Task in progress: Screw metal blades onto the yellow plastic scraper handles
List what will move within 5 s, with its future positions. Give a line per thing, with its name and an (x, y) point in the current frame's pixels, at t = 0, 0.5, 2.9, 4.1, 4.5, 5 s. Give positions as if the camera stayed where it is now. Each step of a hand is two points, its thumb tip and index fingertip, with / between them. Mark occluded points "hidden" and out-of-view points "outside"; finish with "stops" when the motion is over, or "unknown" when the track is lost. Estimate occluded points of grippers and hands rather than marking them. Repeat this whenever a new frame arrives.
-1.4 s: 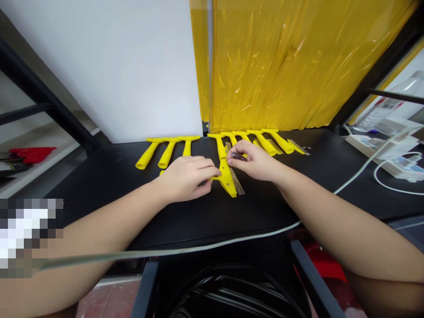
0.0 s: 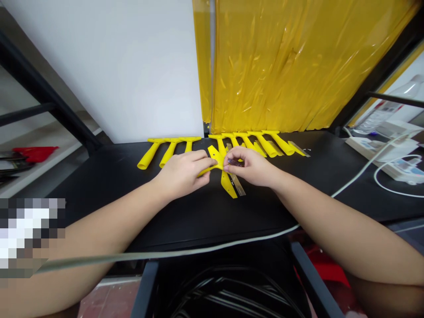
yellow scraper handle: (207, 169) (199, 165) (200, 169) (278, 119) (277, 129) (271, 135)
yellow clamp plate: (227, 185) (227, 185) (227, 185) (232, 191) (228, 187) (209, 176)
metal blade: (237, 184) (237, 184) (237, 184) (239, 184) (234, 182) (214, 169)
small screwdriver: (237, 163) (244, 171) (319, 173) (273, 178) stops
left hand: (208, 170)/(215, 166) (202, 168)/(205, 162) (205, 170)/(209, 164) (232, 183)/(242, 180) (230, 191)/(240, 190) (209, 178)/(218, 178)
right hand: (224, 169)/(225, 168) (238, 179)/(241, 180) (298, 172)/(290, 175) (264, 139)/(270, 135) (265, 144)/(271, 142) (261, 150)/(266, 148)

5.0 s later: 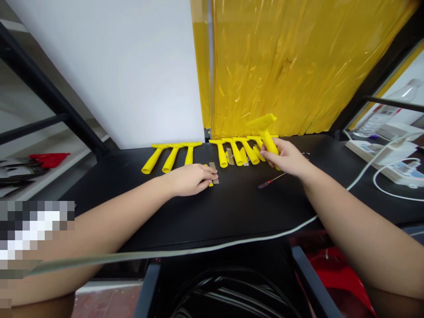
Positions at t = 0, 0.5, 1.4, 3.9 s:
yellow scraper handle: (268, 140) (268, 142) (264, 146) (200, 148)
yellow clamp plate: (209, 179) (209, 167) (211, 161) (214, 160)
metal blade: (214, 173) (214, 163) (217, 159) (217, 159)
left hand: (209, 182)/(218, 182) (209, 168)/(216, 168) (205, 163)/(209, 160) (207, 155)/(206, 151)
right hand: (259, 154)/(263, 152) (260, 156)/(263, 154) (258, 158)/(262, 157) (252, 154)/(245, 144)

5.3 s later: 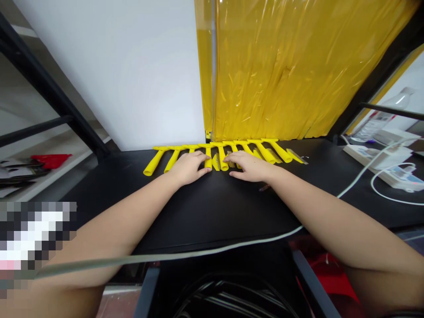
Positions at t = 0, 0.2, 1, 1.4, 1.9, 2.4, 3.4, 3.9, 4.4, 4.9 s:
small screwdriver: (265, 187) (265, 187) (265, 187) (265, 187) (265, 187) (265, 187) (265, 187) (265, 187) (265, 187) (260, 176)
yellow scraper with blade: (191, 149) (191, 149) (191, 149) (191, 149) (191, 149) (182, 153) (196, 142) (202, 149) (199, 162) (198, 174)
left hand: (211, 169)/(210, 160) (211, 170)/(211, 160) (210, 170)/(212, 160) (199, 157)/(196, 154) (196, 162)/(195, 159) (189, 160)/(188, 157) (205, 164)/(208, 140) (206, 171)/(216, 151) (213, 155)/(207, 163) (215, 163)/(215, 171)
right hand: (231, 173)/(223, 165) (231, 173)/(223, 165) (231, 174)/(221, 164) (231, 174)/(219, 160) (231, 174)/(222, 164) (231, 174)/(222, 164) (254, 178)/(253, 178) unknown

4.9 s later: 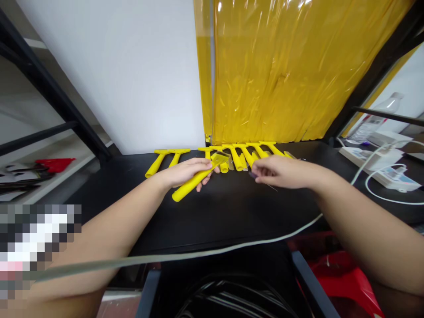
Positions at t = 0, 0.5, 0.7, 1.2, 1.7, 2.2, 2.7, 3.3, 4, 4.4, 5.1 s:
small screwdriver: (258, 178) (238, 145) (234, 160) (228, 168) (230, 169) (229, 169) (231, 169) (231, 167) (232, 168) (230, 170) (230, 171)
yellow scraper with blade: (201, 175) (208, 197) (212, 195) stops
left hand: (215, 166)/(215, 173) (226, 198)/(219, 195) (227, 199)/(216, 197) (226, 199)/(221, 194) (226, 199)/(221, 194) (226, 200)/(222, 191) (226, 201)/(226, 190) stops
right hand: (258, 181)/(259, 179) (236, 147)/(239, 129) (232, 160)/(232, 145) (226, 169)/(225, 157) (228, 158)/(228, 158) (228, 152)/(231, 156) (230, 147)/(231, 159) (232, 147)/(233, 156) (230, 150)/(228, 161) (228, 152)/(230, 158) (229, 153)/(230, 158)

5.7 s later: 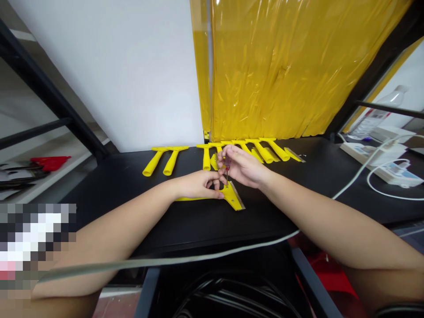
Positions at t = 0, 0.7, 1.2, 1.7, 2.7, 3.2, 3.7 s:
small screwdriver: (227, 167) (228, 167) (229, 167) (236, 160) (235, 188) stops
right hand: (224, 149)/(227, 157) (227, 146)/(229, 152) (227, 149)/(229, 155) (235, 139)/(240, 152) (237, 182)/(240, 180) (234, 167)/(236, 174) (235, 162)/(237, 176)

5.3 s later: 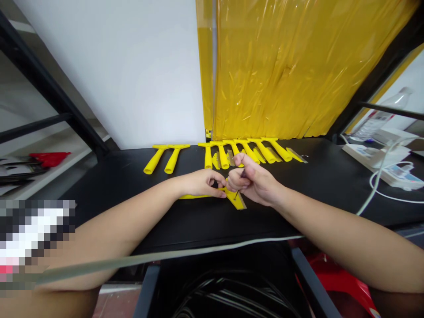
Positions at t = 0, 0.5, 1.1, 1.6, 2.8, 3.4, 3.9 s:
small screwdriver: (240, 181) (240, 181) (238, 185) (242, 178) (249, 162) (242, 177) (242, 179)
right hand: (244, 163)/(239, 170) (245, 163)/(239, 171) (242, 158)/(243, 174) (242, 159)/(231, 172) (239, 163)/(247, 164) (235, 187)/(238, 179) (236, 189)/(236, 180)

